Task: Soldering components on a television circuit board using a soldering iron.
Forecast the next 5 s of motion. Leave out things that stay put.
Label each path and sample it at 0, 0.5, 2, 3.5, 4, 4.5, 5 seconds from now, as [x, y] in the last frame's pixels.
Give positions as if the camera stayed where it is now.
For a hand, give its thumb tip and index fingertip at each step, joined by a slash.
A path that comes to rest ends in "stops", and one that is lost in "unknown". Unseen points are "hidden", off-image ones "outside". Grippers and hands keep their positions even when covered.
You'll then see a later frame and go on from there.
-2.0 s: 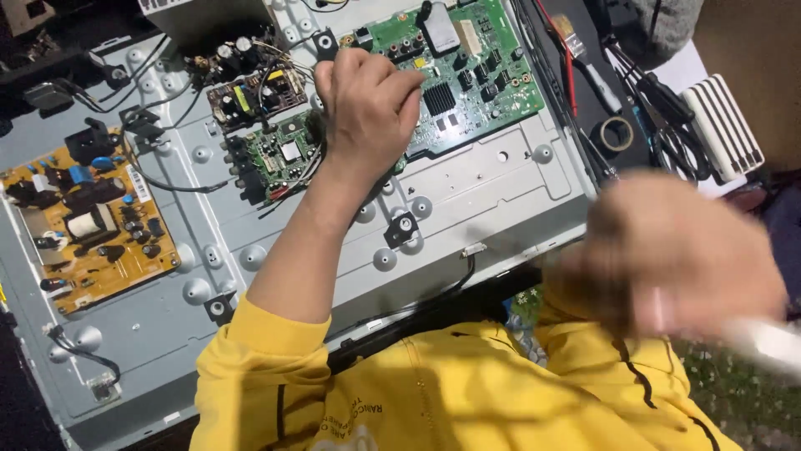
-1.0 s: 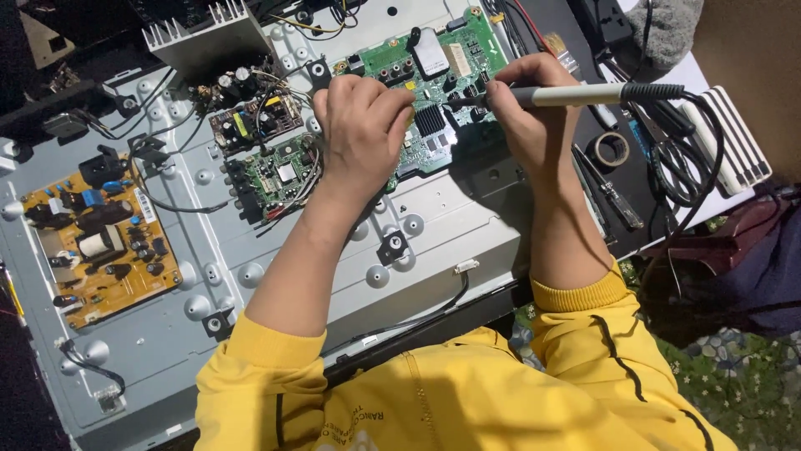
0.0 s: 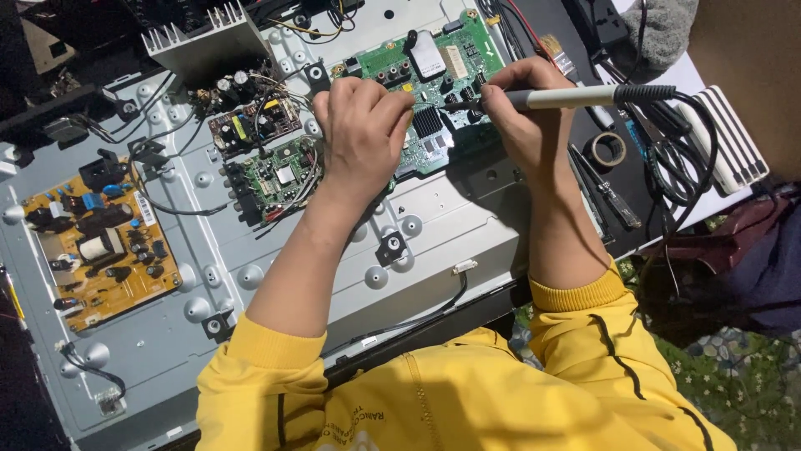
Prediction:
white-handled soldering iron: [551, 99] [556, 99] [565, 104] [569, 110] [552, 125] [547, 124] [578, 101]
left hand: [411, 108]/[410, 105] [412, 108]/[411, 103] [426, 118]/[428, 119] [440, 119]/[443, 116] stops
right hand: [486, 85]/[493, 87] [493, 85]/[500, 87] [506, 92]/[509, 98] [509, 94]/[514, 99] [500, 103]/[506, 109] [496, 101]/[503, 106] [516, 86]/[520, 89]

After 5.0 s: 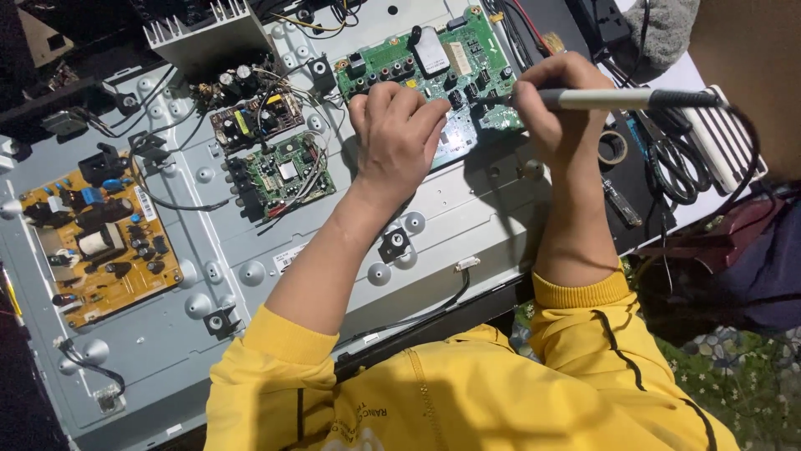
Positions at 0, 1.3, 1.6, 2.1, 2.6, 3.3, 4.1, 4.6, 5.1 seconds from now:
white-handled soldering iron: [582, 99] [601, 72] [604, 71] [611, 78] [553, 119] [555, 112] [552, 111] [578, 111] [588, 106]
left hand: [440, 114]/[445, 110] [438, 110]/[445, 108] [442, 112]/[447, 105] [440, 104]/[445, 98] [441, 107]/[445, 98] [434, 98]/[438, 87] [433, 99]/[439, 86] [431, 91]/[435, 85] [444, 125]/[445, 118]
right hand: [520, 84]/[524, 87] [545, 64]/[553, 65] [545, 62]/[554, 63] [554, 62]/[562, 66] [502, 90]/[510, 100] [497, 86]/[504, 91] [495, 86]/[502, 89] [518, 83]/[522, 88] [523, 90]/[530, 103]

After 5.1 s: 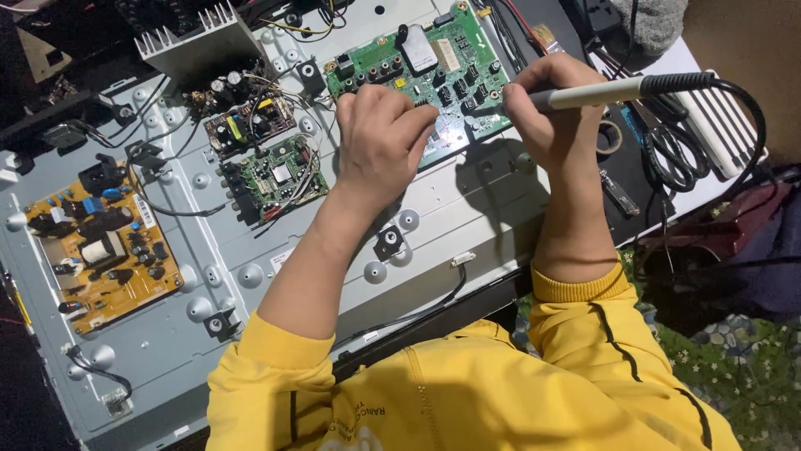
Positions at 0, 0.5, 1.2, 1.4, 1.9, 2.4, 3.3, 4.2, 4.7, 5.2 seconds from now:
right hand: [510, 83]/[518, 96] [505, 89]/[513, 100] [505, 88]/[512, 97] [500, 87]/[508, 96] [500, 88]/[508, 97] [507, 89]/[517, 99] [503, 91]/[513, 101] [499, 95]/[506, 104] stops

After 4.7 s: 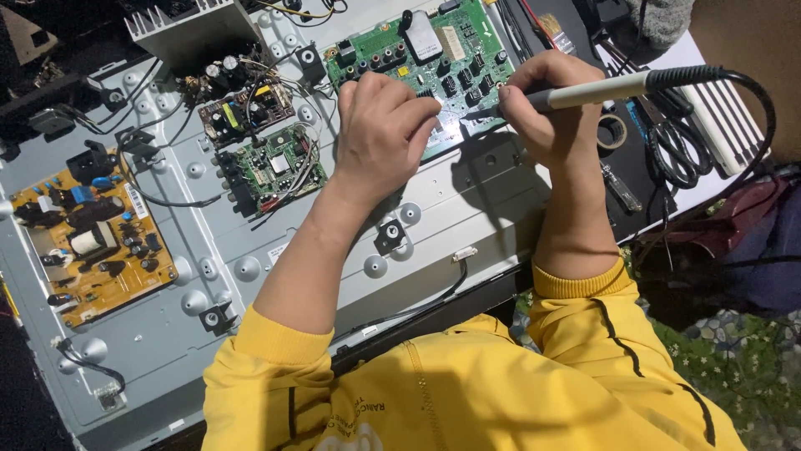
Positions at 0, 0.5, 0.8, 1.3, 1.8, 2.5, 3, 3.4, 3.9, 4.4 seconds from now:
left hand: [436, 116]/[435, 113] [424, 117]/[428, 118] [426, 116]/[427, 117] [427, 117]/[428, 118] [427, 118]/[429, 120] [427, 121]/[429, 126] stops

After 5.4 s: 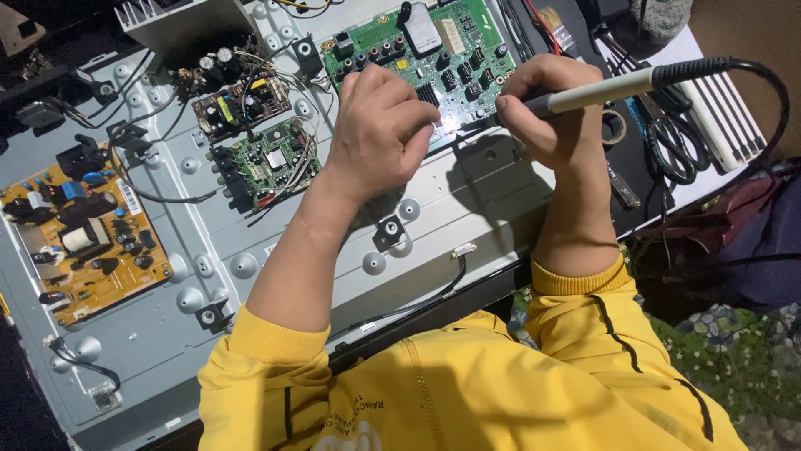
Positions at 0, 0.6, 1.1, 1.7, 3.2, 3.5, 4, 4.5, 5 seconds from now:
white-handled soldering iron: [577, 98] [570, 101] [567, 103] [572, 101] [566, 101] [562, 104] [573, 99] [568, 100] [603, 89]
right hand: [502, 97]/[510, 106] [494, 101]/[503, 109] [491, 102]/[500, 111] [493, 101]/[501, 110] [489, 100]/[500, 110] [486, 103]/[495, 111] [496, 98]/[505, 106] [493, 99]/[502, 106] [529, 87]/[534, 92]

